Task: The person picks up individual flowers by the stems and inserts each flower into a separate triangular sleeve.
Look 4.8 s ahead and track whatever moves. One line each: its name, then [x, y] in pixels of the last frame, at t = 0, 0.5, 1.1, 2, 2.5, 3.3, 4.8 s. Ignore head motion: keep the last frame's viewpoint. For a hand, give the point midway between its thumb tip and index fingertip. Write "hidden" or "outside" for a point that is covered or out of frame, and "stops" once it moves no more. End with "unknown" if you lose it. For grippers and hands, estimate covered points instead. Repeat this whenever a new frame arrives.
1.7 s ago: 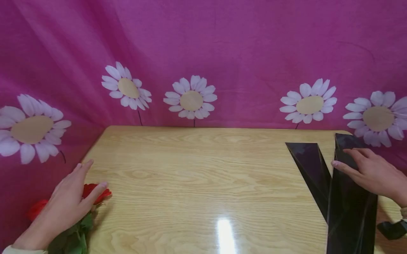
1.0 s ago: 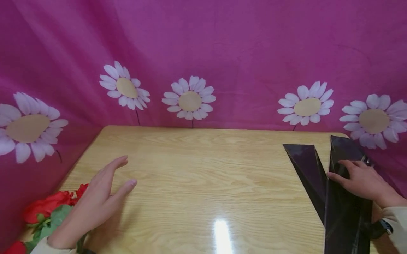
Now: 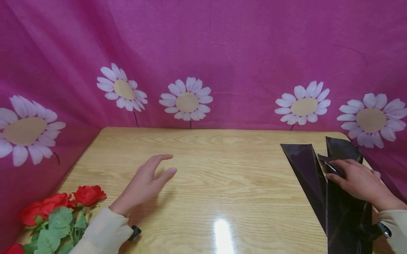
black triangular flower sleeve: [347, 210] [343, 207] [333, 204] [288, 190] [277, 185] [290, 187] [282, 172]
left hand: [179, 160] [199, 161] [220, 164] [236, 167] [234, 168] [234, 172] [233, 171]
right hand: [329, 168] [322, 160] [303, 157] [263, 166] [252, 173] [246, 173] [239, 172]

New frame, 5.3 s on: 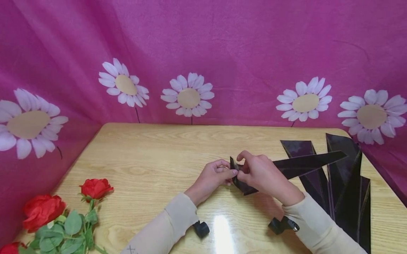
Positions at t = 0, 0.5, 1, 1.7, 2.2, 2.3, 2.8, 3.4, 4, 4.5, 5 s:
black triangular flower sleeve: [284, 169] [283, 169] [284, 167] [285, 168] [289, 162] [289, 162] [283, 166] [282, 163] [281, 165] [283, 167] [287, 174]
right hand: [240, 166] [240, 171] [240, 169] [243, 166] [250, 160] [250, 162] [243, 172] [245, 172] [243, 173] [243, 167] [238, 166]

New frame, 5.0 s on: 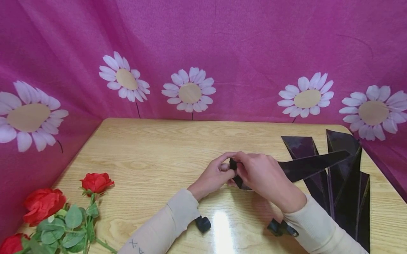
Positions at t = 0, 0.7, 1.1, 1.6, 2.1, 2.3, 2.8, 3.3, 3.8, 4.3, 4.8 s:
black triangular flower sleeve: [288, 170] [297, 168] [296, 167] [298, 166] [300, 167] stops
red rose with leafy stem: [92, 203] [92, 203] [92, 203] [92, 203] [92, 203] [92, 203] [92, 203] [92, 203] [92, 203] [92, 203] [100, 207]
left hand: [239, 162] [238, 160] [241, 158] [241, 148] [226, 143] [216, 146] [180, 151] [137, 160] [126, 158] [109, 176] [108, 189]
right hand: [239, 161] [249, 158] [249, 162] [250, 158] [252, 158] [253, 158] [255, 159] stops

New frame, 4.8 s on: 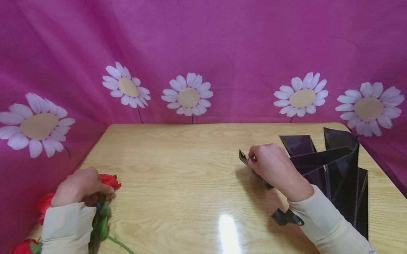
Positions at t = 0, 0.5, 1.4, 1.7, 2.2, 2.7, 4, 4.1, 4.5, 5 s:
red rose with leafy stem: [104, 204] [111, 204] [105, 203] [107, 200] [110, 196] [112, 186] [130, 172] [130, 171] [131, 166] [132, 162]
red rose with leafy stem: [46, 205] [46, 205] [94, 224] [99, 220] [103, 214] [106, 200] [137, 184] stops
left hand: [113, 190] [120, 194] [109, 191] [112, 188] [117, 186] [118, 174] [131, 153] [130, 153] [132, 147] [132, 146]

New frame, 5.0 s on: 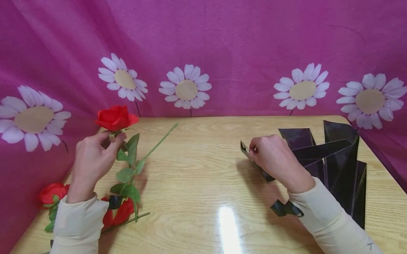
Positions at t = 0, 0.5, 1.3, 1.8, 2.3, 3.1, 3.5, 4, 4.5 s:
red rose with leafy stem: [128, 157] [135, 157] [149, 173] [151, 180] [152, 183] stops
red rose with leafy stem: [132, 176] [137, 176] [147, 190] [144, 193] [144, 193] [144, 193] [142, 193] [139, 184] [136, 164]
left hand: [129, 140] [134, 137] [147, 157] [149, 164] [138, 177] [145, 189] [148, 191] [143, 186] [141, 164]

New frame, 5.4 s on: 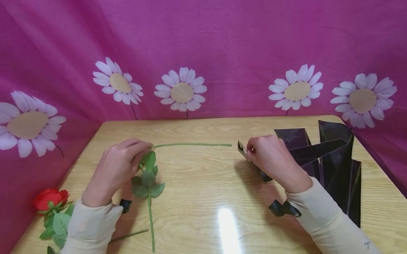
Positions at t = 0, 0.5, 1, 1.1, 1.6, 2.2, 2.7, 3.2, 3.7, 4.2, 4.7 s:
black triangular flower sleeve: [294, 155] [294, 155] [295, 156] [294, 156] [294, 155] [293, 156] [290, 156] [289, 157] [289, 157] [288, 158] [282, 157]
red rose with leafy stem: [151, 147] [161, 142] [164, 141] [165, 141] [168, 142] [176, 146] [184, 148] [191, 147] [198, 150] [204, 153] [208, 154]
left hand: [156, 149] [163, 143] [165, 142] [166, 143] [169, 144] [179, 148] [187, 148] [193, 148] [200, 151] [206, 156] [208, 156]
right hand: [249, 152] [249, 152] [249, 151] [249, 151] [249, 151] [248, 151] [246, 153] [246, 156] [247, 155] [245, 155] [239, 156]

